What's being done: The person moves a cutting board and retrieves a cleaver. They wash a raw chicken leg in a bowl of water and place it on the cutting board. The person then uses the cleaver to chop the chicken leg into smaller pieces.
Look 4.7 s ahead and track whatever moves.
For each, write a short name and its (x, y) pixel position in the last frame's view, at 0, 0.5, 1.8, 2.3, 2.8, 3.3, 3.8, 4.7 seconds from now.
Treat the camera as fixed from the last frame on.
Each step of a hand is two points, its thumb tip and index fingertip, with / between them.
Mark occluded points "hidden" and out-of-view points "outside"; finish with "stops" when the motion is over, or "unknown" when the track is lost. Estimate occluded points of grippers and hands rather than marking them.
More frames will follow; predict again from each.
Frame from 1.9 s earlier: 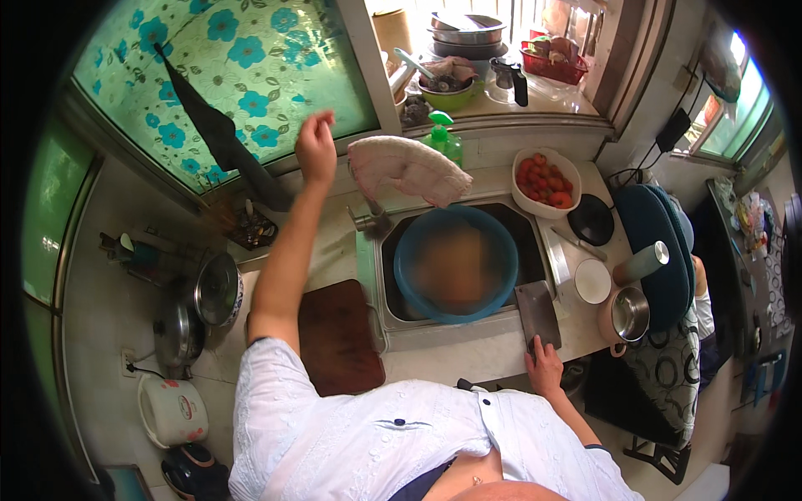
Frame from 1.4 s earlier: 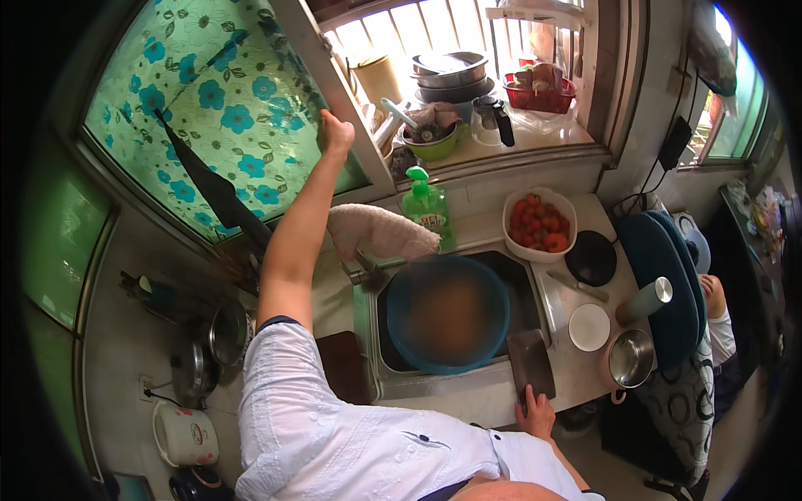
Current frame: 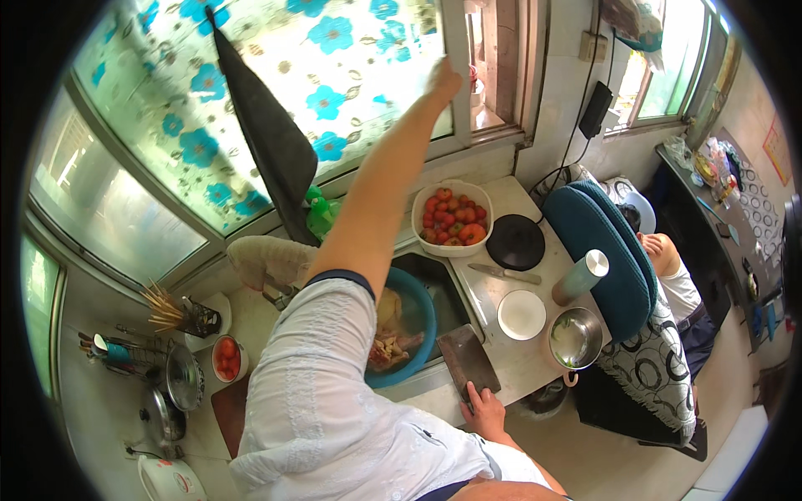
sliding window pane with blue flowers: (307, 81) (324, 74) (113, 378) stops
dark blue rice cooker: (115, 445) (115, 445) (115, 445) outside outside stops
left hand: (468, 75)/(465, 61) (525, 127)/(532, 91) outside outside outside outside outside outside
right hand: (468, 405)/(474, 384) (476, 403)/(484, 378) (294, 472)/(279, 469) (257, 466)/(247, 464) (238, 473)/(229, 471) (237, 488)/(229, 487) (155, 484)/(150, 489) (119, 460)/(114, 461)

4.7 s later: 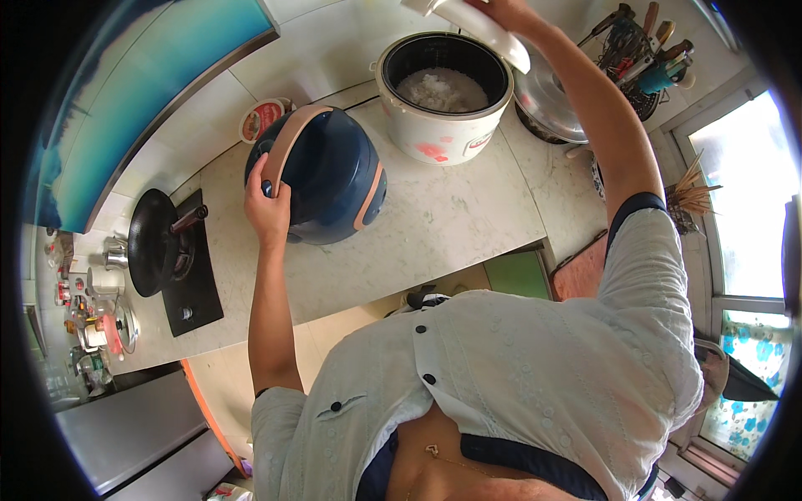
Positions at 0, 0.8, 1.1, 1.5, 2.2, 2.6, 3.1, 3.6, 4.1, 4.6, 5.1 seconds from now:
frosted sliding window pane: (746, 200) (746, 200) (746, 200) (746, 200) (746, 200) (746, 200) (746, 200) (764, 212) (768, 208) (777, 252) (775, 286)
dark blue rice cooker: (316, 175) (322, 167) (323, 162) (327, 164) (321, 151) stops
reddish-brown cutting board: (580, 273) (580, 273) (580, 273) (615, 315) (600, 303) (583, 277) (577, 285) stops
left hand: (279, 181)/(267, 154) (286, 169)/(270, 148) (291, 156)/(271, 142) (300, 156)/(270, 148) (546, 266)/(538, 248) (533, 250)/(518, 230) (729, 137)/(735, 137) (742, 101)/(742, 93) (744, 105)/(749, 104) (775, 195)/(781, 199) (782, 256)/(778, 237)
right hand: outside (427, 70)/(414, 51) (480, 247)/(464, 235) (582, 342)/(587, 329) (601, 363)/(612, 357) (601, 347)/(611, 336) (602, 335)/(620, 333) (595, 341)/(615, 339) (593, 338)/(615, 336) (598, 338)/(617, 336) (605, 345)/(619, 338)

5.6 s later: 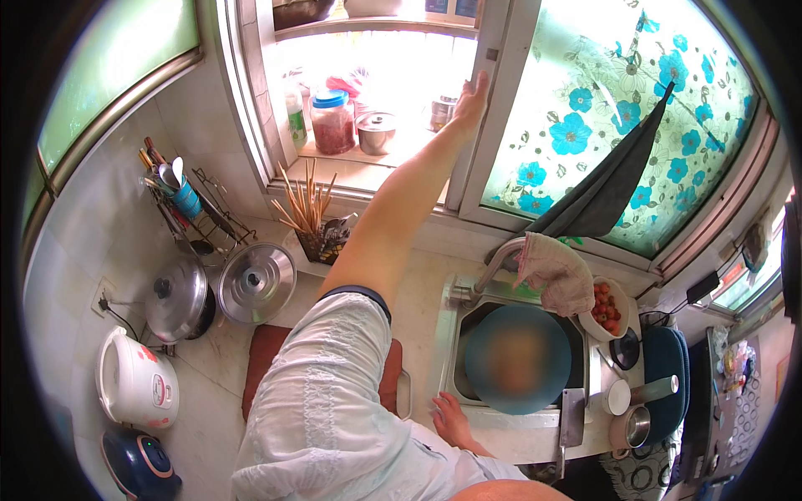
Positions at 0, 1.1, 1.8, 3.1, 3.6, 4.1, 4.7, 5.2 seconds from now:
frosted sliding window pane: (504, 100) (497, 125) (497, 125) (497, 125) hidden hidden hidden hidden
reddish-brown cutting board: (320, 372) (320, 372) (320, 372) (320, 372) (320, 372) (320, 372) (306, 373) (301, 382)
round wooden chopping block: hidden hidden (492, 6) hidden hidden (424, 385) (446, 394) (440, 412)
left hand: (491, 77)/(464, 83) (329, 102)/(325, 93) (238, 108)/(248, 81) (249, 112)/(236, 87) unknown
right hand: (436, 415)/(436, 400) (510, 301)/(495, 283) (490, 31)/(491, 17) outside unknown

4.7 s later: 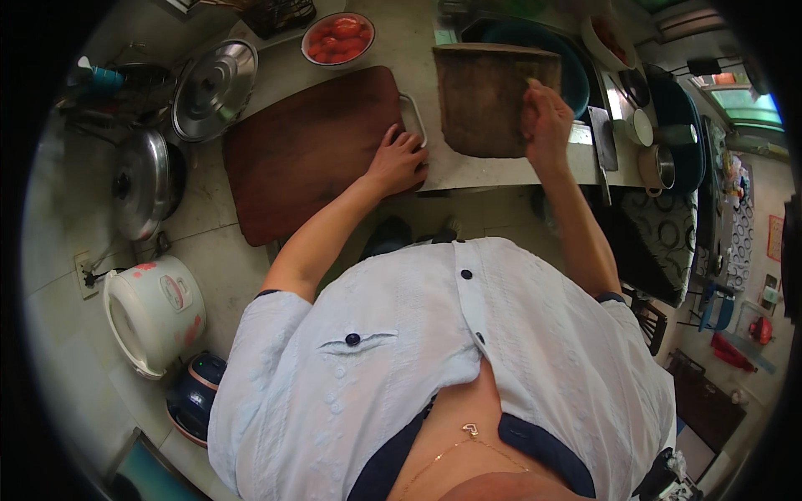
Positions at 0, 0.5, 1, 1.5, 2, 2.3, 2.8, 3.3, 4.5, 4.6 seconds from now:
round wooden chopping block: (495, 100) (492, 125) (470, 119) (471, 126) stops
raw chicken leg: hidden (551, 97) (551, 97) (551, 97) (534, 88) (529, 96) (562, 64) (557, 71) (552, 102) (552, 102)
left hand: (423, 168)/(421, 156) (421, 140)/(406, 120) (453, 112)/(432, 82) (529, 74)/(532, 46) (545, 107)/(543, 106) (524, 95)/(521, 90) (548, 55)/(543, 50) (556, 82)/(547, 82) (457, 276)/(457, 286) (447, 290)/(447, 298)
right hand: (533, 84)/(528, 99) (514, 174)/(511, 186) (474, 203)/(461, 188) (596, 183)/(603, 163) (605, 189)/(607, 167) (608, 189)/(609, 167) (597, 108)/(589, 94) (566, 71)/(557, 69) (552, 124)/(550, 103) (554, 129)/(552, 108)

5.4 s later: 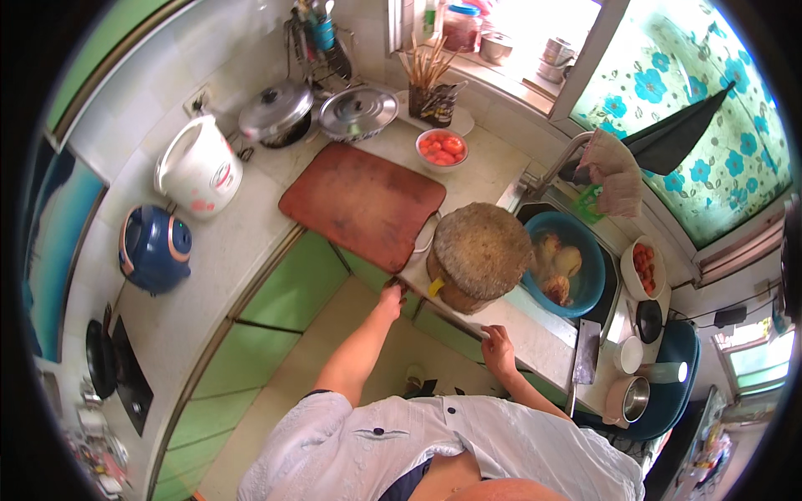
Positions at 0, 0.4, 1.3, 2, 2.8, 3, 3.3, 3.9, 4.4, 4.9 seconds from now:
green cabinet door: (372, 278) (367, 277) (321, 285) (338, 277) (372, 275) stops
green cabinet door: (451, 332) (451, 329) (441, 334) (434, 337) (454, 331) stops
left hand: (401, 280)/(402, 276) (388, 279)/(390, 279) (304, 326)/(300, 319) (325, 328)/(318, 322) (361, 402)/(359, 398) (316, 473)/(311, 471) outside outside outside outside
right hand: (488, 339)/(485, 330) (482, 329)/(478, 323) (489, 344)/(490, 322) (441, 370)/(436, 353) (446, 357)/(440, 350) (405, 356)/(400, 352) (331, 404)/(332, 401) (270, 460)/(270, 457) (195, 476)/(194, 475) outside

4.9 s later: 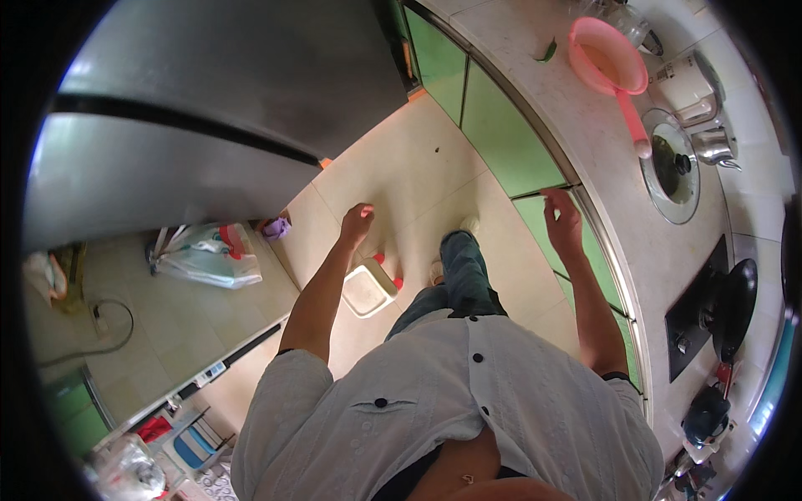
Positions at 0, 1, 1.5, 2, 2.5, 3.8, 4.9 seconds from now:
hatchet with wooden handle: hidden hidden hidden (445, 120) (506, 328) outside outside
left hand: (372, 213)/(371, 207) (411, 51)/(408, 49) (415, 69)/(414, 69) (434, 133)/(432, 134) (488, 313)/(488, 313) (573, 495)/(571, 494) outside
right hand: (550, 202)/(546, 192) (570, 134)/(568, 125) (571, 139)/(571, 131) (562, 133)/(564, 122) (506, 333)/(490, 317) outside outside

